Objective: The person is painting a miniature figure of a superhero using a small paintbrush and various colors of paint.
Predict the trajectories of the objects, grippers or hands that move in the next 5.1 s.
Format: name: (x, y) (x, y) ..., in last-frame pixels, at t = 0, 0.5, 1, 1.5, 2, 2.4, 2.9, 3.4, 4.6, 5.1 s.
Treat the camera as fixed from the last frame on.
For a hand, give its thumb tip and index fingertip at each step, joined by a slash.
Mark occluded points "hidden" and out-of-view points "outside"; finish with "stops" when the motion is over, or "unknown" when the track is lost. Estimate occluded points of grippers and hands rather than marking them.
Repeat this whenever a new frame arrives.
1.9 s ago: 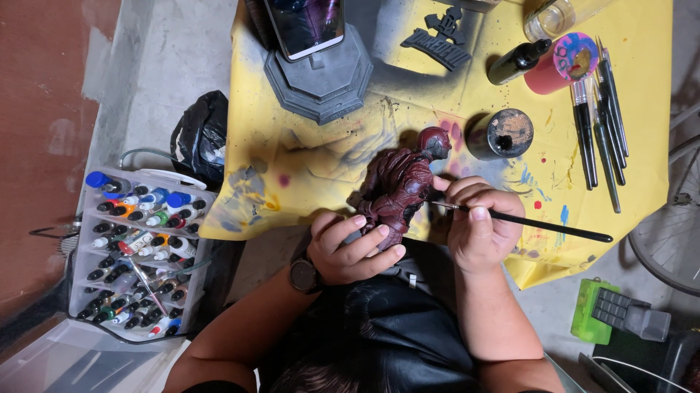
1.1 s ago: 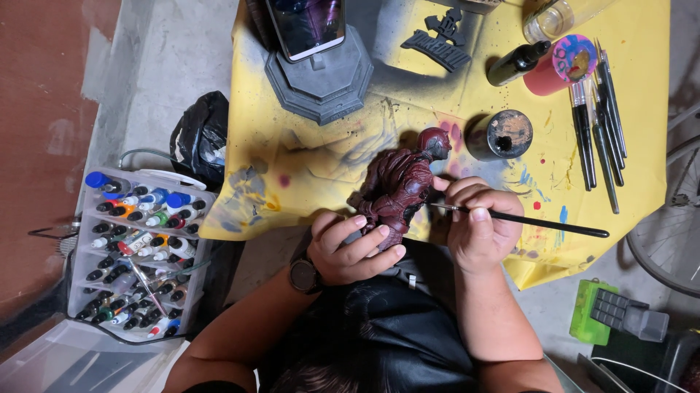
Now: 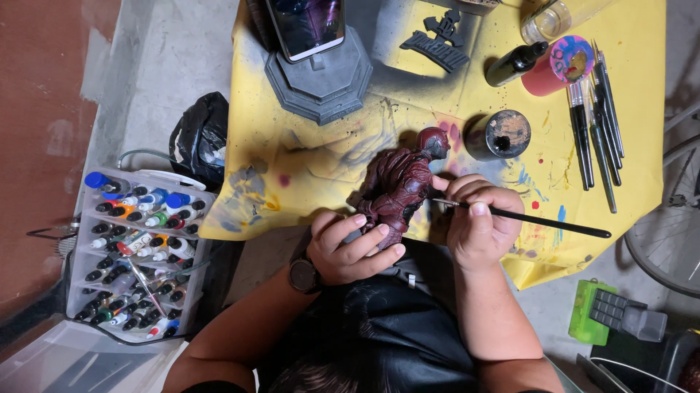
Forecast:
dark red superhero figure: (400, 186) (399, 184) (402, 191) (436, 228) (449, 207) (458, 224) (427, 175) (419, 162) (409, 168) (415, 180)
long black fine-tip paintbrush: (520, 216) (522, 217) (537, 247) (550, 206) (561, 183) (559, 185) (660, 190) (586, 185) (542, 204) (553, 197)
left hand: (376, 254)/(407, 249) (375, 247)/(405, 250) (389, 237)/(390, 249) (413, 294)/(391, 284) (424, 315)/(378, 203) (429, 243)/(421, 223) (412, 199)/(401, 189) (412, 194)/(383, 181) (400, 204)/(372, 183) (400, 209)/(385, 185)
right hand: (476, 203)/(471, 204) (483, 205)/(477, 204) (530, 221)/(520, 207) (492, 199)/(535, 175) (501, 169)/(552, 138) (491, 181)/(522, 136) (683, 155)/(611, 120) (555, 170)/(559, 159) (494, 184)/(501, 176) (490, 189)/(496, 183)

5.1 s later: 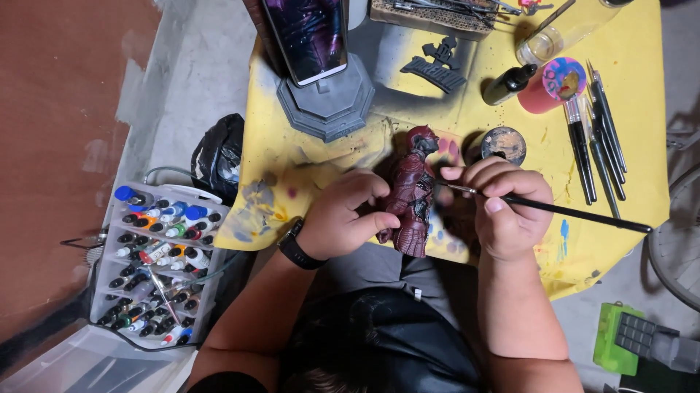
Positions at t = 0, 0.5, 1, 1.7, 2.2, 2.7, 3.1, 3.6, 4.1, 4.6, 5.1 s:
long black fine-tip paintbrush: (542, 206) (542, 209) (522, 232) (515, 232) (571, 238) (577, 216) (585, 232) (526, 226) (518, 229) stops
right hand: (483, 199)/(489, 193) (481, 196)/(478, 194) (461, 203)/(463, 200) (457, 200)/(456, 197) (510, 199)/(511, 198) (537, 182)/(536, 183) (528, 202)/(528, 199) (464, 202)/(465, 199) (458, 201)/(459, 199) (451, 201)/(452, 200) (457, 202)/(458, 201)

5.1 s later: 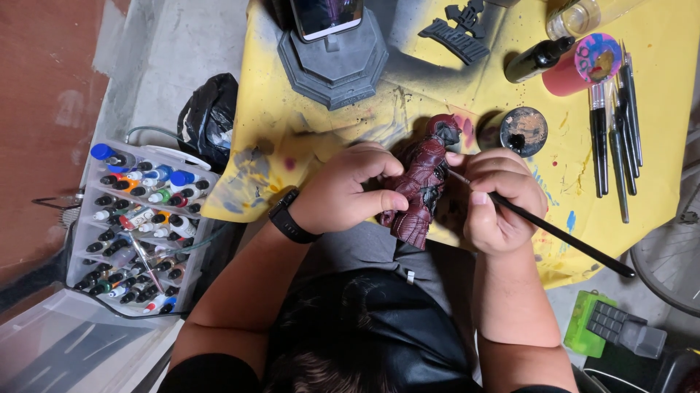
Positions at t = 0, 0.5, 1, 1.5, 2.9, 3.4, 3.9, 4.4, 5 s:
long black fine-tip paintbrush: (538, 222) (540, 220) (548, 218) (547, 217) (550, 221) (551, 221) (556, 221) (603, 194) (564, 243)
left hand: (407, 199)/(398, 182) (406, 199)/(398, 184) (407, 199)/(398, 182) (406, 200)/(398, 181) (406, 201)/(399, 180) (406, 201)/(399, 179) (407, 201)/(399, 176) (397, 195)/(389, 166) (396, 187)/(388, 178)
right hand: (474, 187)/(474, 186) (477, 186)/(479, 185) (481, 189)/(481, 187) (484, 188)/(485, 187) (481, 193)/(481, 192) (480, 194)/(479, 193) (490, 192)/(491, 189) (557, 160)/(557, 163) (508, 206)/(508, 202)

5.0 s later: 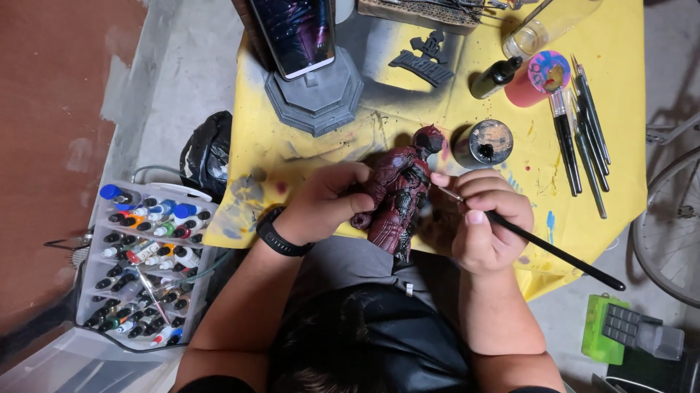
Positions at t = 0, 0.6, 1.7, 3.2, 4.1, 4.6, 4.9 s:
dark red superhero figure: (401, 190) (400, 191) (402, 191) (405, 187) (402, 164) (427, 143) (433, 111)
long black fine-tip paintbrush: (526, 236) (510, 239) (505, 240) (503, 247) (463, 250) (485, 218) (472, 208)
left hand: (376, 200)/(369, 192) (376, 199)/(367, 193) (381, 206)/(370, 187) (382, 214)/(370, 188) (391, 207)/(382, 195) (414, 175)/(407, 156) (405, 130)/(416, 105)
right hand: (474, 207)/(474, 204) (455, 204)/(456, 200) (450, 204)/(451, 201) (450, 211)/(452, 207) (419, 233)/(455, 205) (416, 206)/(483, 197) (411, 182)/(480, 184)

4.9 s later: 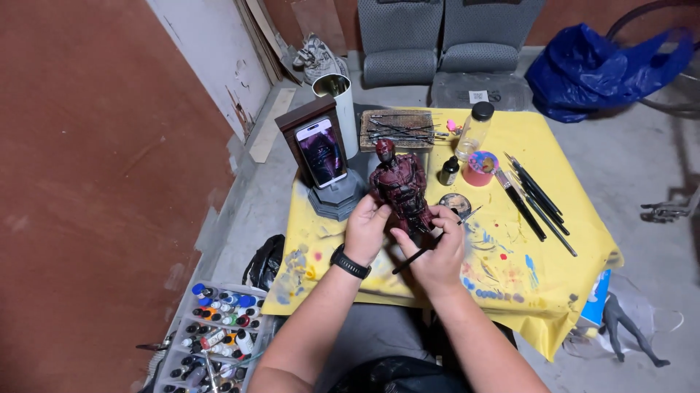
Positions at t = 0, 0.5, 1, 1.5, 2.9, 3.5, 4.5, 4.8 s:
long black fine-tip paintbrush: (436, 240) (434, 243) (435, 248) (431, 247) (511, 223) stops
left hand: (389, 202)/(392, 188) (395, 202)/(397, 189) (399, 230)/(391, 185) (415, 231)/(390, 188) (408, 233)/(379, 192) (407, 234)/(381, 193) (413, 232)/(377, 194) (411, 231)/(375, 193)
right hand: (395, 229)/(435, 223) (391, 232)/(431, 230) (395, 234)/(429, 235) (406, 229)/(426, 236) (492, 212)/(486, 206) (486, 213)/(480, 217) stops

